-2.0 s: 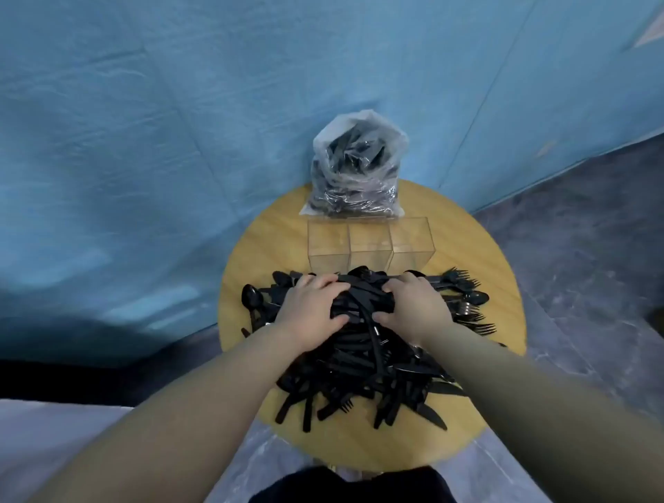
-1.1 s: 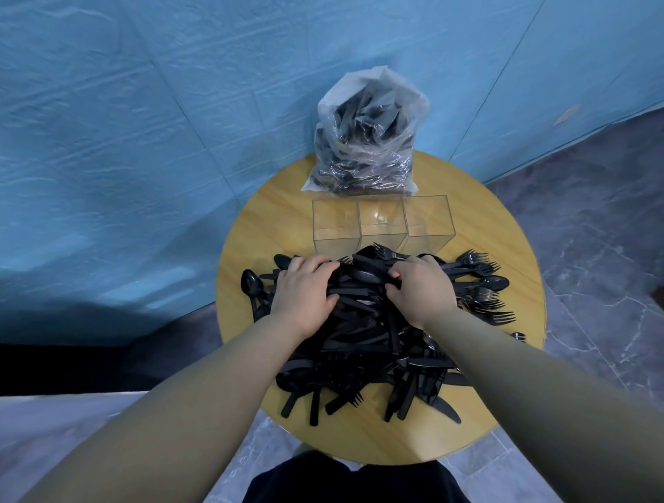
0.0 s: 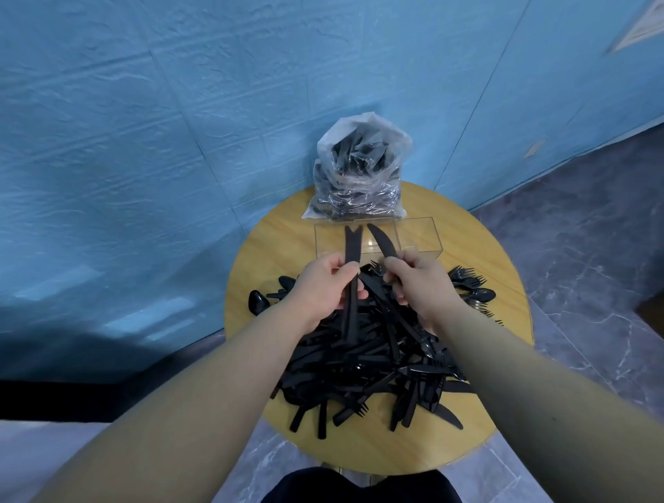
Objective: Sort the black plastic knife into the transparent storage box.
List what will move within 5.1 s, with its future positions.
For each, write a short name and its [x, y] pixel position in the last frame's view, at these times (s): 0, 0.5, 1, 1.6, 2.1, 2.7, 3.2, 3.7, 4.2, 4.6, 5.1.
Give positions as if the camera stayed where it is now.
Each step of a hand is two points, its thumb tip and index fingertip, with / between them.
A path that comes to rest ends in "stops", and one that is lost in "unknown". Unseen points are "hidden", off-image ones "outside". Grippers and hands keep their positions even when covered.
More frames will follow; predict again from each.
bunch of black plastic knives: [353, 276] [349, 275] [374, 276] [364, 269] [359, 262] [315, 205] [328, 237] stops
left hand: [355, 263]/[359, 273] [347, 273]/[357, 287] [373, 273]/[381, 291] [360, 262]/[370, 284] [367, 272]/[369, 285] [305, 199]/[309, 196] [313, 236]/[296, 224] [348, 308]/[347, 292] [356, 283]/[353, 272] [368, 267]/[373, 265] [372, 278]/[374, 273]
right hand: [385, 260]/[381, 271] [387, 254]/[385, 265] [385, 243]/[388, 263] [373, 259]/[375, 259] [368, 247]/[362, 244] [384, 265]/[381, 264] [374, 302]/[390, 284] [388, 300]/[393, 295] [389, 296]/[394, 295] [377, 287]/[385, 286] [378, 289]/[374, 290]

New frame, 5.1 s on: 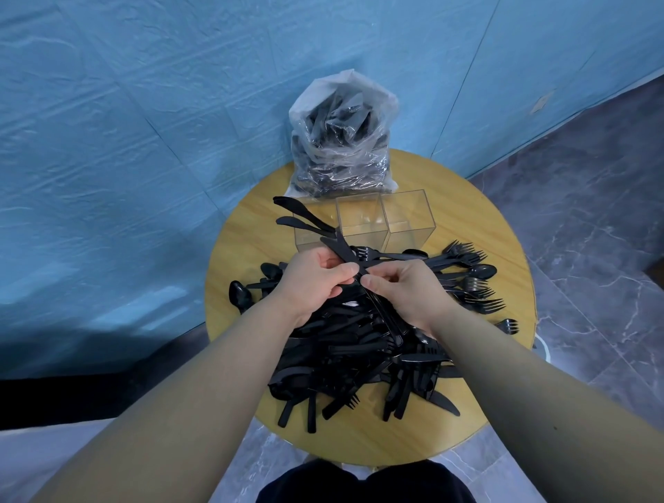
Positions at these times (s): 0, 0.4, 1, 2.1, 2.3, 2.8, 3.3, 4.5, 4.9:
bunch of black plastic knives: [363, 282] [359, 284] [353, 268] [337, 257] [327, 253] [283, 219] [304, 226] stops
left hand: [355, 265]/[357, 259] [352, 268]/[352, 261] [344, 261]/[344, 249] [319, 239]/[328, 243] [307, 238]/[317, 246] [270, 203]/[281, 195] [292, 222]/[286, 199] [290, 323]/[280, 292] [286, 313]/[277, 285]
right hand: [362, 276]/[358, 277] [363, 280]/[363, 287] [367, 275]/[356, 255] [352, 265]/[339, 246] [343, 263]/[330, 241] [339, 262]/[339, 228] [342, 266]/[341, 231] [334, 303]/[329, 286] [341, 295]/[336, 285]

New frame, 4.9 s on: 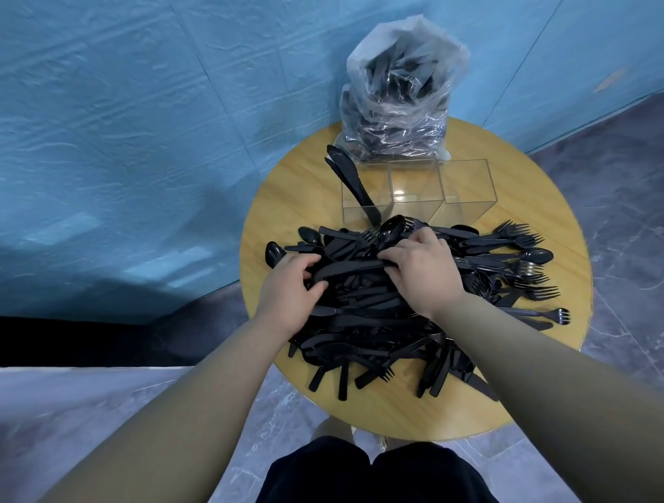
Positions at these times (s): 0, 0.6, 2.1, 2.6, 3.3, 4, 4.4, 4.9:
bunch of black plastic knives: [363, 265] [390, 240] [385, 250] [384, 236] [378, 228] [333, 149] [352, 185] [355, 190]
left hand: [325, 278]/[317, 249] [330, 265]/[329, 248] [353, 243]/[352, 239] [349, 214]/[344, 204] [342, 206]/[338, 192] [302, 121]/[310, 117] [334, 164]/[339, 159] [332, 249]/[325, 227]
right hand: [386, 265]/[380, 255] [416, 254]/[403, 240] [415, 258]/[400, 245] [419, 250]/[400, 235] [411, 252]/[393, 224] [393, 230]/[394, 185] [386, 240]/[386, 195] [383, 275]/[372, 233]

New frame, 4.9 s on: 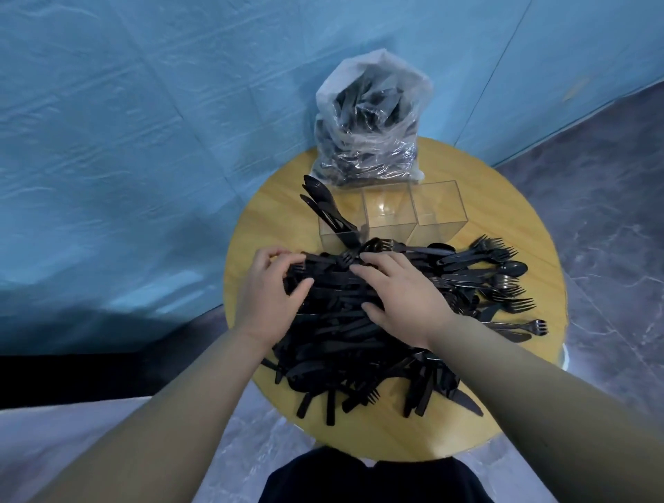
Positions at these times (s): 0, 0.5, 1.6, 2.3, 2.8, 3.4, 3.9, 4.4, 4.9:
bunch of black plastic knives: hidden hidden hidden [341, 334] [333, 322] [357, 295] [359, 288] [375, 251] [362, 322]
left hand: [311, 278]/[303, 256] [313, 373]/[295, 335] [312, 337]/[303, 315] [317, 351]/[310, 334] [312, 332]/[293, 304] [314, 328]/[313, 316] [326, 286]/[319, 287] [351, 237]/[349, 234] [342, 309]/[347, 323]
right hand: [361, 301]/[349, 260] [347, 357]/[345, 316] [362, 317]/[353, 306] [343, 357]/[354, 324] [348, 326]/[356, 319] [368, 310]/[375, 314] [367, 304]/[385, 311] [387, 263]/[392, 278] [379, 334]/[375, 328]

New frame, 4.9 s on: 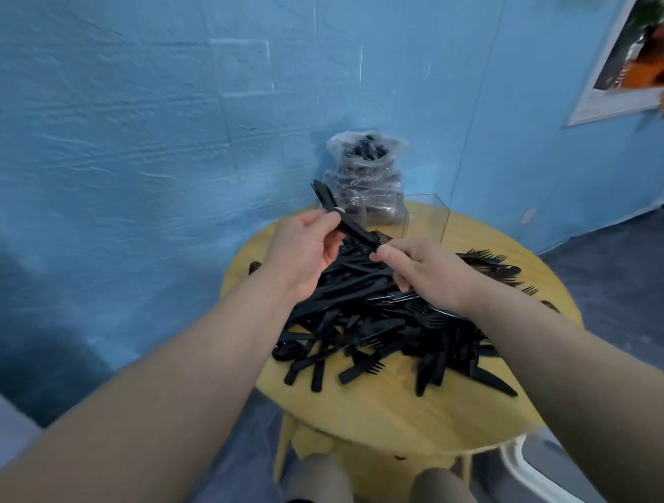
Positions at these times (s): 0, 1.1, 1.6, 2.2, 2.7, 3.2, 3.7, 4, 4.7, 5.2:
bunch of black plastic knives: [360, 234] [365, 224] [381, 209] [356, 194] [320, 172] [333, 210] [335, 211] [337, 213] [335, 214] [331, 215]
left hand: [342, 218]/[347, 220] [344, 211]/[343, 211] [327, 185]/[334, 180] [330, 166]/[338, 169] [306, 147]/[315, 141] [324, 189]/[321, 174] [329, 198]/[312, 174] [325, 195]/[322, 187] [316, 199]/[309, 192] [317, 268]/[317, 258]
right hand: [377, 242]/[374, 265] [385, 224]/[371, 215] [393, 206]/[380, 213] [357, 197]/[344, 180] [366, 217]/[360, 207] [367, 222]/[360, 210] [353, 192]/[354, 186] [343, 187]/[340, 180] [334, 192]/[328, 184] [355, 265]/[347, 258]

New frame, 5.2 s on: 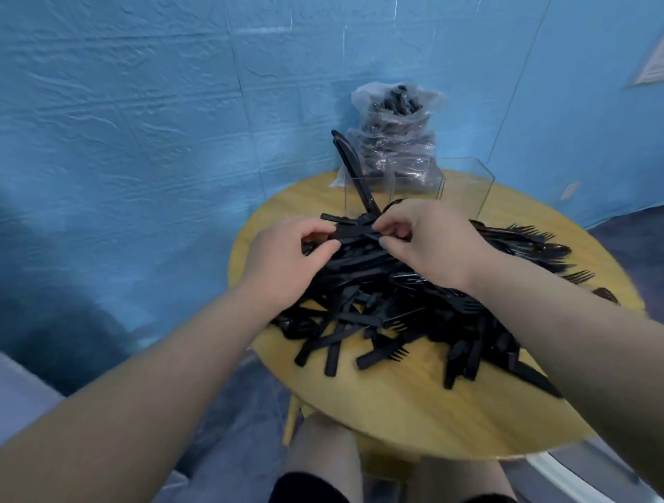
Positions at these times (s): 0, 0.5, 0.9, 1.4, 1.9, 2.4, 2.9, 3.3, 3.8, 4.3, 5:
bunch of black plastic knives: hidden [336, 266] [350, 262] [373, 234] [354, 245] [348, 246] [342, 297] [374, 236] [404, 236] [404, 228] [451, 175]
black plastic knife: hidden hidden hidden hidden hidden hidden hidden hidden [335, 271] [338, 255] [330, 147]
left hand: [338, 239]/[337, 227] [340, 316]/[311, 270] [318, 290]/[303, 258] [298, 267]/[298, 247] [305, 267]/[310, 259] [247, 303]/[254, 283] [270, 304]/[276, 297] [304, 306]/[301, 290] [315, 273]/[310, 258] [313, 257]/[311, 249] [327, 92]/[328, 89]
right hand: [382, 236]/[372, 228] [362, 276]/[357, 259] [373, 259]/[370, 258] [392, 233]/[386, 226] [361, 248]/[355, 236] [349, 253]/[365, 255] [344, 299]/[366, 303] [374, 259]/[391, 264] [407, 252]/[426, 262] [408, 245]/[425, 255] [446, 202]/[453, 222]

